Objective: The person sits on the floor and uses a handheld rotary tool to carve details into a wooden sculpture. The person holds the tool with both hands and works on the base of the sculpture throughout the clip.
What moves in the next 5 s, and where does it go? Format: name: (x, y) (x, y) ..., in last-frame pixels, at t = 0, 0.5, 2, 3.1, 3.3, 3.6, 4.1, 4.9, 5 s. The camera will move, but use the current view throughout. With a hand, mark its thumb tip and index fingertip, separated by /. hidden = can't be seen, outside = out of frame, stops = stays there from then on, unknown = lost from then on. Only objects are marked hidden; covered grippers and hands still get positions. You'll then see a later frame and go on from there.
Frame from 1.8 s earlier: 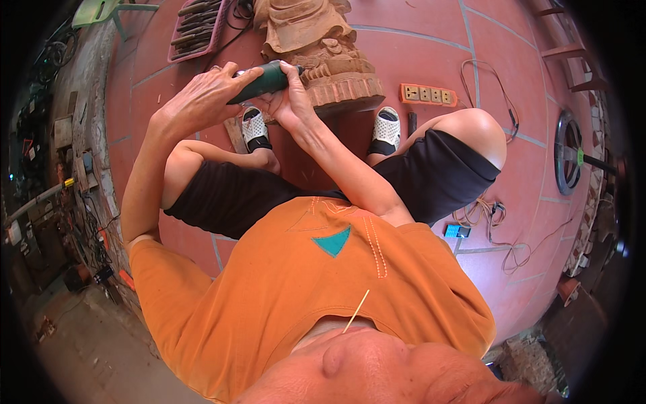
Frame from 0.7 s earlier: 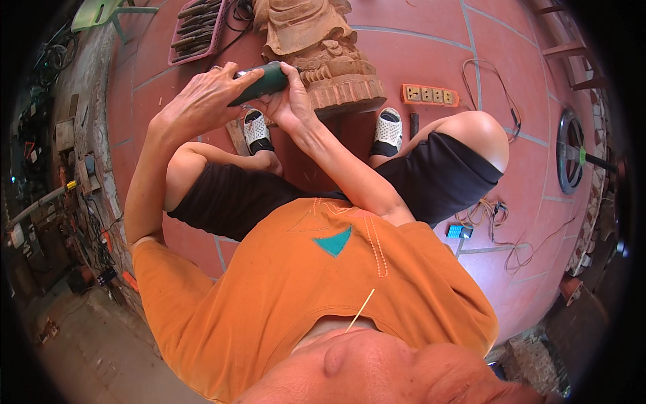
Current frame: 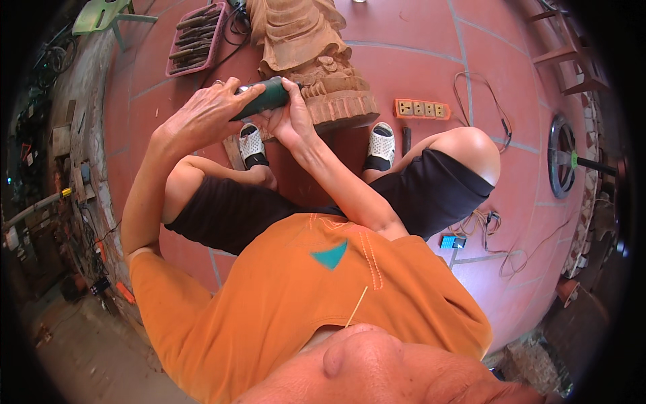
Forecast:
green rotary tool: (262, 98) (259, 98) (271, 88) stops
left hand: (233, 121)/(263, 83) (228, 121)/(259, 84) (245, 112)/(275, 72) stops

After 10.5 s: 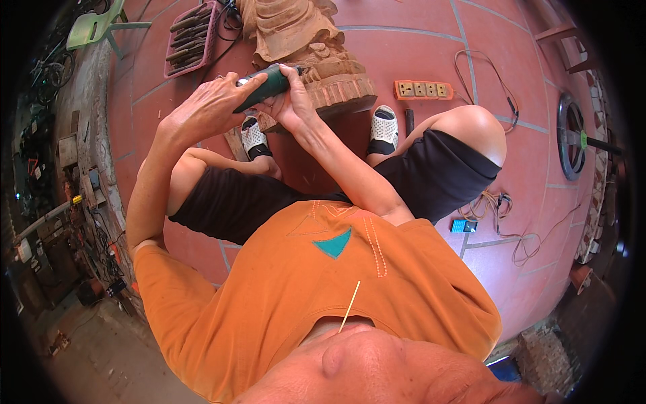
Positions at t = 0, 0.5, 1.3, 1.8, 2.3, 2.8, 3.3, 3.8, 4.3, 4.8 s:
green rotary tool: (264, 87) (265, 86) (261, 79) (261, 80) (262, 81) (259, 77) (262, 74) (262, 74) (260, 72) (257, 73)
left hand: (235, 114)/(264, 72) (234, 114)/(263, 71) (232, 101)/(253, 65) (236, 102)/(252, 70) (238, 104)/(251, 70) (232, 101)/(250, 65) (239, 96)/(253, 63) (240, 95)/(252, 62) (229, 98)/(252, 60) (226, 100)/(248, 61)
right hand: (285, 64)/(265, 70) (287, 62)/(265, 70) (292, 58)/(270, 64) (292, 58)/(271, 64) (293, 58)/(270, 65) (290, 54)/(269, 61) (295, 52)/(273, 59) (295, 52)/(274, 60) (293, 51)/(271, 58) (288, 51)/(269, 58)

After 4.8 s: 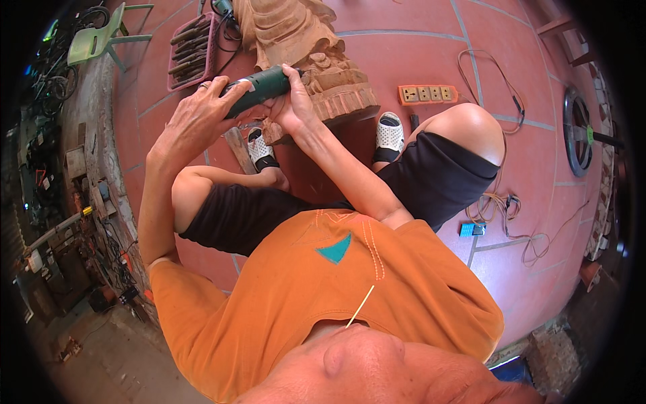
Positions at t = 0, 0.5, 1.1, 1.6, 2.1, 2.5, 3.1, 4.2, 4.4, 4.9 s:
green rotary tool: (257, 89) (255, 94) (251, 102) (252, 99) (253, 101) (253, 101) (253, 102) (251, 100) (254, 99) (260, 94)
wooden toothpick: (360, 306) (360, 306) (306, 331) (283, 352) (298, 342) (290, 345) (304, 341) (355, 311) stops
left hand: (228, 118)/(247, 79) (232, 120)/(245, 84) (284, 317)/(290, 315) (267, 307)/(262, 334) (264, 324)/(268, 329) (262, 319)/(263, 333) (264, 319)/(270, 325) (235, 129)/(242, 80) (239, 136)/(245, 85) (239, 122)/(253, 78)

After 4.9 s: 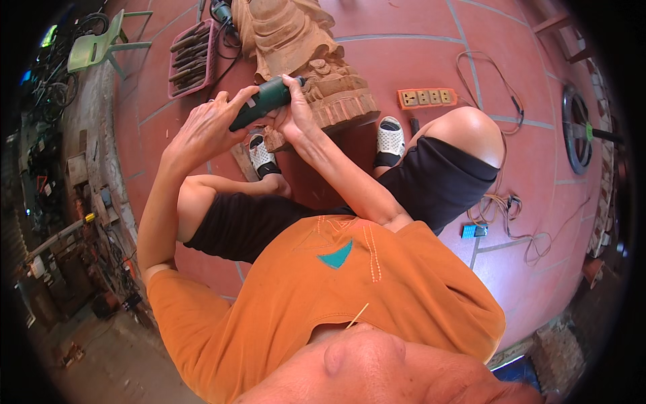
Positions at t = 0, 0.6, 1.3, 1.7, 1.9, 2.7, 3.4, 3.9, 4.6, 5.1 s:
left hand: (241, 131)/(255, 87) (243, 122)/(262, 78) (242, 122)/(260, 80) (244, 123)/(259, 80) (243, 122)/(263, 78) (243, 124)/(263, 81) (250, 125)/(265, 81) (252, 124)/(267, 81) stops

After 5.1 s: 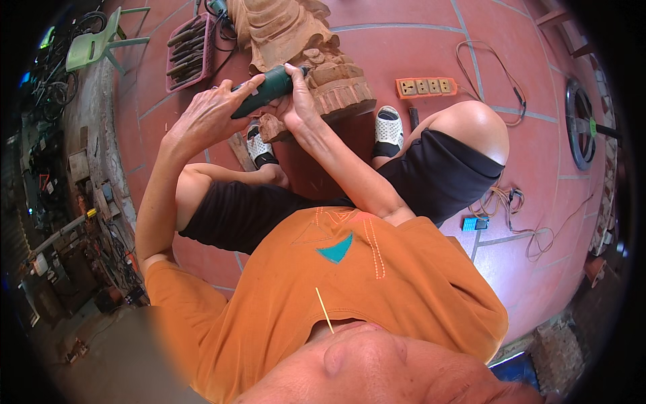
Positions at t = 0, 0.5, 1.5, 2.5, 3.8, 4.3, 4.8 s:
left hand: (245, 117)/(263, 73) (245, 117)/(262, 73) (239, 118)/(255, 72) (251, 103)/(263, 62) (261, 101)/(268, 60) (261, 102)/(268, 62) (254, 105)/(266, 62)

